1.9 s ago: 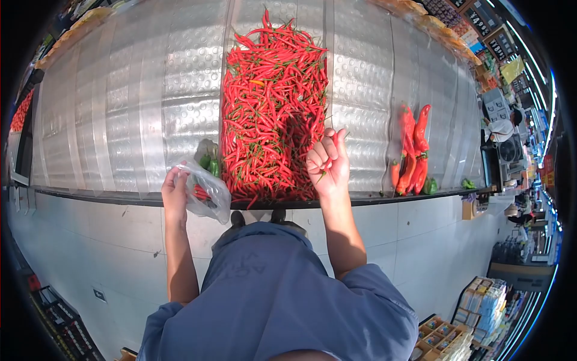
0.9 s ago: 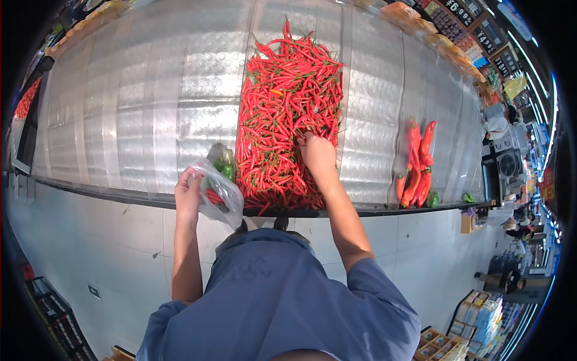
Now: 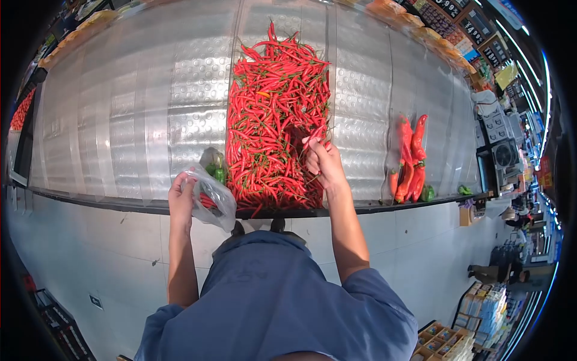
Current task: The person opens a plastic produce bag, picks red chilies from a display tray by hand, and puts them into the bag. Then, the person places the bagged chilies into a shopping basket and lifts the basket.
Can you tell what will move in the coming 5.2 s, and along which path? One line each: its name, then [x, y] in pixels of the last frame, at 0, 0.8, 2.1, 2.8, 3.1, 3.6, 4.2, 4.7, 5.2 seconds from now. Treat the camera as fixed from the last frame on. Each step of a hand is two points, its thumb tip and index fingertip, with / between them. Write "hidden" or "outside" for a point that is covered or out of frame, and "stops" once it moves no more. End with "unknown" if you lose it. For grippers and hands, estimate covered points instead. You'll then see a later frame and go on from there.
handful of red chilies: [318, 145] [294, 172] [298, 147] [322, 153] [324, 160] [292, 131] [295, 136] [317, 154] [320, 160]
right hand: [313, 140]/[306, 142] [286, 169]/[290, 170] [292, 141]/[294, 136] [333, 137]/[323, 132] [336, 137]/[326, 136] [285, 129]/[290, 126] [287, 124]/[287, 131] [320, 143]/[315, 149] [326, 138]/[318, 154]

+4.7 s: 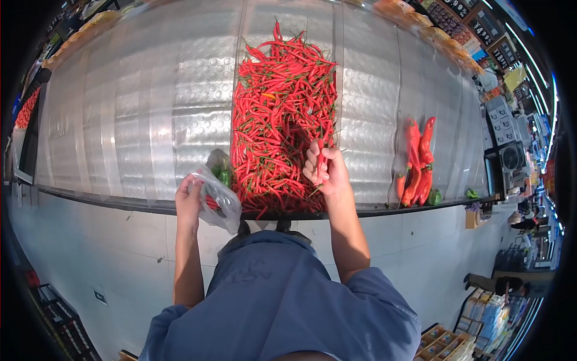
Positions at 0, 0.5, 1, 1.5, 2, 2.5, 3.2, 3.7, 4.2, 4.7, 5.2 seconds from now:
handful of red chilies: [322, 160] [325, 166] [328, 161] [298, 134] [308, 128] [326, 156] [343, 173] [297, 141] [300, 139] [317, 158] [325, 172]
right hand: [326, 149]/[320, 154] [331, 144]/[324, 160] [323, 142]/[321, 140] [303, 136]/[297, 128] [308, 132]/[308, 123] [329, 138]/[320, 143] [344, 153]/[339, 153] [302, 145]/[295, 138] [301, 143]/[293, 132] [306, 151]/[306, 154] [329, 158]/[319, 156]

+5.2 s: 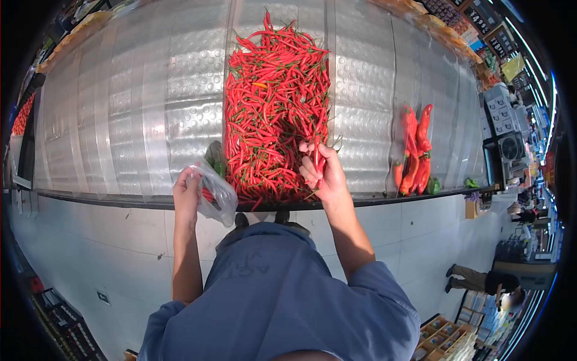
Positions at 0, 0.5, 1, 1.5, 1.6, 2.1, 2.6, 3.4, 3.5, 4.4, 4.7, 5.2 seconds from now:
clear plastic produce bag: [215, 193] [205, 192] [197, 182] [198, 186] [200, 186] [214, 184] [216, 185] [211, 186] [210, 186] [207, 189] [205, 190] [209, 188]
handful of red chilies: [318, 160] [238, 174] [201, 191] [200, 191] [203, 191] hidden hidden hidden hidden hidden hidden hidden
handful of red chilies: hidden hidden hidden hidden hidden hidden hidden [322, 155] [335, 154] [323, 128] [319, 121] [309, 141]
left hand: [198, 174]/[199, 166] [188, 172]/[188, 163] [180, 179]/[183, 167] [171, 167]/[174, 158] [175, 165]/[177, 157] [188, 156]/[190, 149] [191, 160]/[194, 154] [185, 164]/[187, 157] [184, 163]/[187, 156] [180, 171]/[182, 161] [179, 172]/[181, 167] [185, 169]/[187, 161]
right hand: [322, 145]/[311, 143] [224, 166]/[227, 166] [201, 196]/[202, 186] [234, 206]/[225, 196] [279, 189]/[276, 182] [317, 174]/[319, 172] [317, 161]/[312, 151] [324, 156]/[323, 153] [343, 152]/[337, 148] [305, 127]/[310, 127] [313, 119]/[312, 121] [303, 142]/[305, 140]

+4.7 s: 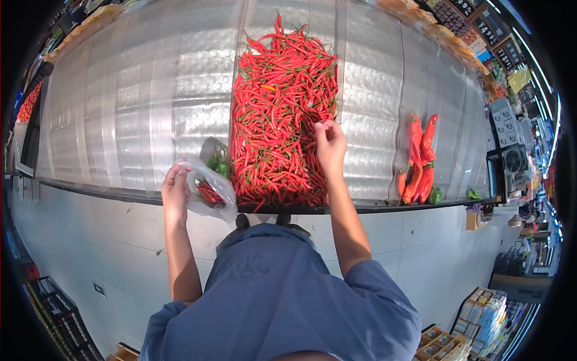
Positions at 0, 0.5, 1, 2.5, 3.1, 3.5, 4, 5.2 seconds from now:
handful of red chilies: [325, 126] [315, 146] [325, 131] hidden [317, 146] [345, 144] [349, 151] [336, 134]
right hand: [320, 125]/[318, 126] [309, 146]/[310, 144] [323, 130]/[332, 127] [316, 150]/[311, 143] [316, 152]/[315, 145] [343, 134]/[337, 134] [346, 141]/[341, 139] [329, 132]/[329, 132]

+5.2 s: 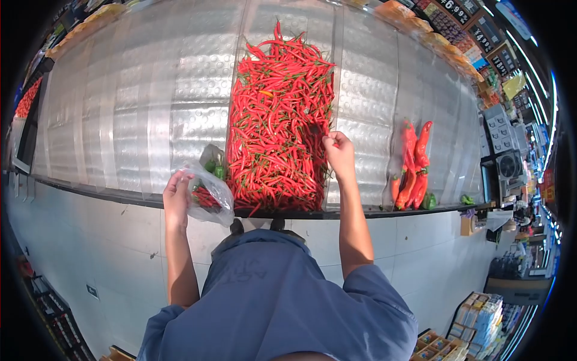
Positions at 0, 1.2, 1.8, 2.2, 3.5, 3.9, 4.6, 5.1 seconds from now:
handful of red chilies: [332, 140] [345, 174] [319, 142] [316, 141] [316, 140] [323, 142] [336, 145] [315, 146]
right hand: [325, 138]/[325, 138] [346, 158]/[338, 153] [316, 141]/[322, 144] [313, 143]/[322, 145] [314, 135]/[318, 133] [317, 126]/[321, 126] [340, 134]/[334, 138] [310, 141]/[317, 142]

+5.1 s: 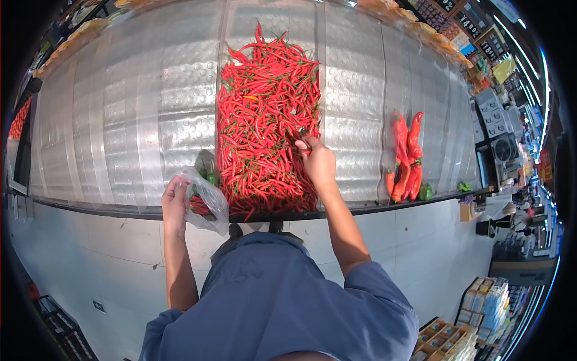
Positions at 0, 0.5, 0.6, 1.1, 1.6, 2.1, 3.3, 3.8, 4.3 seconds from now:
handful of red chilies: [304, 147] [303, 121] [306, 121] [318, 135] [316, 158] [329, 168] [308, 129] [310, 124] [320, 164]
right hand: [298, 143]/[305, 143] [308, 124]/[307, 123] [311, 125]/[310, 124] [317, 135]/[321, 132] [312, 151]/[310, 158] [327, 162]/[320, 151] [308, 132]/[314, 132] [306, 128]/[316, 129] [323, 151]/[317, 152]

